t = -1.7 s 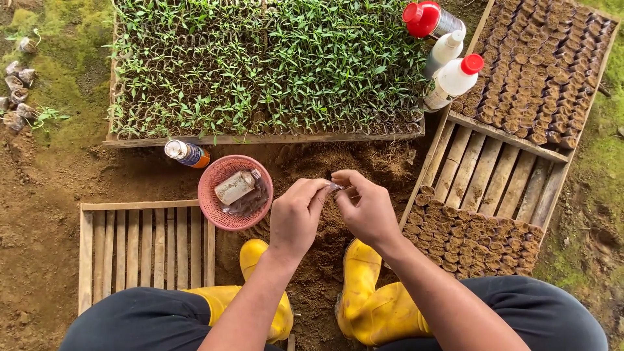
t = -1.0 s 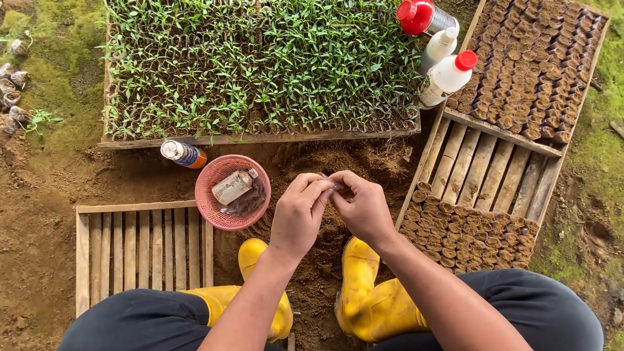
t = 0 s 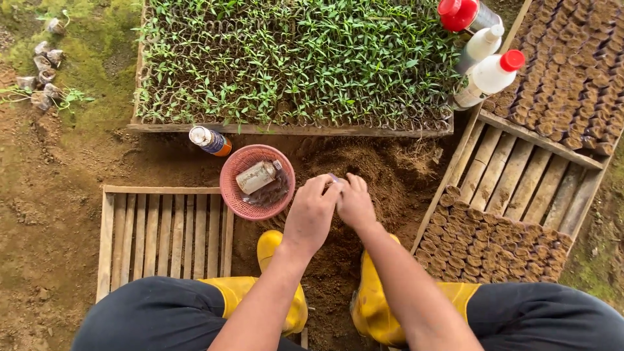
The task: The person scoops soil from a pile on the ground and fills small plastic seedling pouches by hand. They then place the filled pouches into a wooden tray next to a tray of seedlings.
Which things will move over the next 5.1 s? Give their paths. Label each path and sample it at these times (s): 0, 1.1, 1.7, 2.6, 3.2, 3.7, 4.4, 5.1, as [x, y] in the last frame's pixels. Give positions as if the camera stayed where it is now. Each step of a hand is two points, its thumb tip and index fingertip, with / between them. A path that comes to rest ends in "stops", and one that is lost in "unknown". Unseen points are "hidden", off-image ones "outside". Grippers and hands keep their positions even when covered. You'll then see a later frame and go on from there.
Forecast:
small clear plastic seedling pouch: [335, 180] [344, 184] [346, 188] [347, 190] [363, 194] [360, 196] [355, 199] [362, 199]
left hand: [337, 195]/[339, 189] [345, 221]/[346, 209] [341, 211]/[349, 205] [341, 211]/[351, 203] [356, 216]/[363, 208] [371, 222]/[373, 216] [315, 179]/[364, 176] [324, 178]/[371, 179]
right hand: [339, 194]/[340, 182] [360, 193]/[347, 183] [366, 191]/[354, 182] [362, 207]/[352, 201] [374, 206]/[372, 191] [380, 202]/[359, 190] [361, 191]/[354, 188] [367, 196]/[369, 190]

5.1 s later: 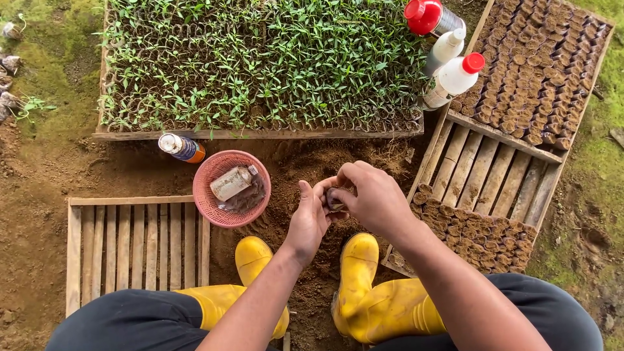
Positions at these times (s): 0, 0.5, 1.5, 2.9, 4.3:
left hand: [294, 181]/[342, 179] [299, 184]/[346, 182] [304, 184]/[352, 187] [295, 185]/[342, 175] [356, 221]/[355, 193]
right hand: [338, 197]/[341, 190] [336, 211]/[341, 191] [337, 217]/[339, 196] [325, 197]/[333, 183] [341, 208]/[339, 202]

